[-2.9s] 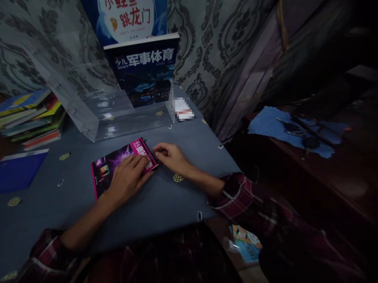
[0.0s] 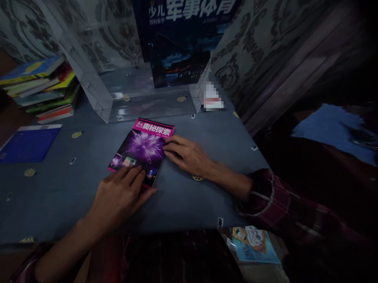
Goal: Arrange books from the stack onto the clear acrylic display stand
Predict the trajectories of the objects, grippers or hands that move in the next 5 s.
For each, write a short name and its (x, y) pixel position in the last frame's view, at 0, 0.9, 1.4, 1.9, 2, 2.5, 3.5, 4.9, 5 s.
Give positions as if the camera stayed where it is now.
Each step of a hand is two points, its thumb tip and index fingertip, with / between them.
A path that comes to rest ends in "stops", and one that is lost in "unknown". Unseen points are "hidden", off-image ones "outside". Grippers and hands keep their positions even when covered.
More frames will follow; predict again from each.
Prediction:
magenta and purple book: (142, 150) (153, 144) (154, 145) (154, 145) (154, 144) (154, 144) (152, 145) (151, 143) (152, 141)
left hand: (154, 184)/(146, 173) (145, 161)/(143, 146) (148, 139)/(148, 127) (149, 138)/(147, 125) (149, 139)/(147, 126) (149, 138)/(146, 125) (136, 132)/(136, 127) (132, 128)/(133, 126) (132, 127)/(132, 125)
right hand: (165, 152)/(161, 151) (166, 151)/(162, 146) (151, 135)/(146, 127) (159, 133)/(156, 121) (160, 132)/(158, 120) (168, 161)/(163, 129) (173, 172)/(165, 136) (173, 146)/(170, 147) (175, 144)/(171, 146)

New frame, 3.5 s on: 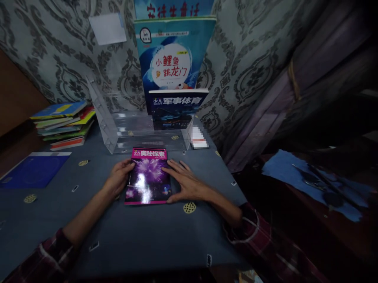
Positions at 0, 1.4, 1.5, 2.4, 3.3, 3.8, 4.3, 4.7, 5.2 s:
magenta and purple book: (149, 176) (149, 175) (150, 174) (189, 81) (174, 99) (173, 107) stops
left hand: (136, 163)/(136, 159) (134, 161)/(134, 159) (134, 160)/(134, 158) (161, 83)/(164, 73) (155, 98)/(157, 96) (154, 105)/(155, 105) (153, 112)/(151, 111) stops
right hand: (165, 204)/(160, 168) (166, 181)/(163, 180) (167, 179)/(164, 179) unknown

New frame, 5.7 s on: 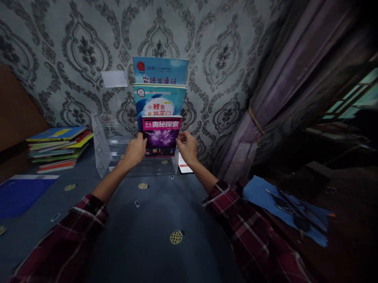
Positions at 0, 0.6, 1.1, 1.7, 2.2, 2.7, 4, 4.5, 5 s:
dark blue booklet with white edge: (25, 194) (25, 194) (25, 194) (8, 195) (11, 194) (5, 197) stops
left hand: (145, 140)/(144, 138) (145, 142)/(145, 142) (136, 151)/(138, 147) (46, 184)/(39, 188) (52, 189)/(43, 198) (48, 196)/(55, 198) (61, 164)/(60, 163) (75, 138)/(68, 137) (65, 143)/(63, 142)
right hand: (177, 139)/(176, 135) (178, 142)/(179, 140) (174, 154)/(178, 150) (161, 194)/(158, 194) (161, 192)/(159, 193) stops

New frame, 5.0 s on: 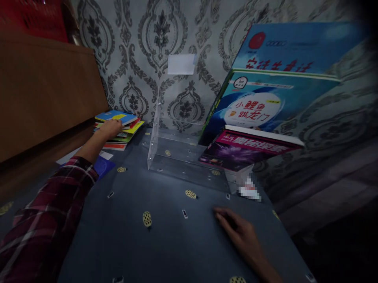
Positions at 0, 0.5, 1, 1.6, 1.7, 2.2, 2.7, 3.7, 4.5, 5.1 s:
light blue book with yellow heart: (116, 118) (114, 121) (111, 125) (109, 138) (109, 143) (111, 163) (112, 167) (125, 184) (166, 218) (170, 219)
right hand: (215, 213)/(212, 211) (214, 213)/(211, 211) (215, 214)/(211, 212) (215, 215)/(210, 213) (216, 215)/(210, 213) (215, 216)/(210, 213) (199, 216)/(193, 214) (137, 211)/(138, 188) (181, 216)/(178, 209) (135, 249)/(134, 230)

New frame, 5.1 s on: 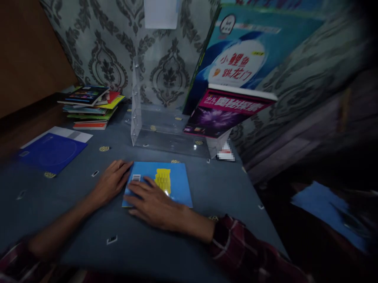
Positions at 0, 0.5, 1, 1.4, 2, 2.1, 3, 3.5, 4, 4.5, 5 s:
light blue book with yellow heart: (158, 185) (157, 185) (155, 185) (158, 183) (160, 185) (160, 185) (161, 186) (161, 192) (158, 192) (157, 188) (157, 189)
left hand: (129, 171)/(135, 164) (123, 174)/(134, 164) (124, 172)/(132, 161) (125, 173)/(132, 160) (121, 177)/(137, 166) (121, 177)/(137, 166) (138, 180)/(140, 163) (153, 179)/(162, 173) (186, 202)/(192, 189) (184, 198)/(191, 189) (183, 204)/(189, 197)
right hand: (128, 212)/(125, 198) (126, 197)/(125, 185) (127, 191)/(124, 169) (130, 186)/(127, 169) (141, 183)/(134, 170) (144, 183)/(137, 170) (177, 183)/(173, 171) (186, 188)/(179, 181) (194, 189)/(186, 182) (193, 188)/(185, 181) (196, 188)/(188, 180)

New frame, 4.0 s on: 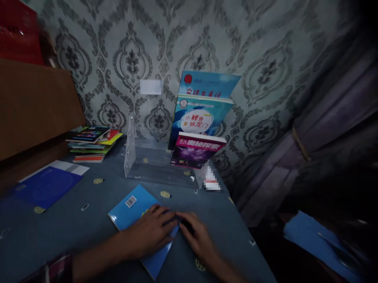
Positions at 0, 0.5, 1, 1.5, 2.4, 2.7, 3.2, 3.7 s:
light blue book with yellow heart: (145, 226) (144, 221) (143, 221) (143, 220) (149, 215) (169, 213) (161, 231) (159, 231)
left hand: (172, 238)/(179, 222) (170, 232)/(178, 222) (168, 239)/(175, 231) outside/(166, 241) (158, 236)/(159, 229) (145, 185)/(145, 203) (146, 191)/(141, 201) (146, 201)/(149, 197)
right hand: (180, 222)/(173, 214) (179, 221)/(171, 212) (182, 221)/(174, 212) (179, 223)/(171, 216) (174, 231)/(172, 216) (178, 235)/(174, 225) (174, 232)/(177, 238) (172, 220)/(170, 223)

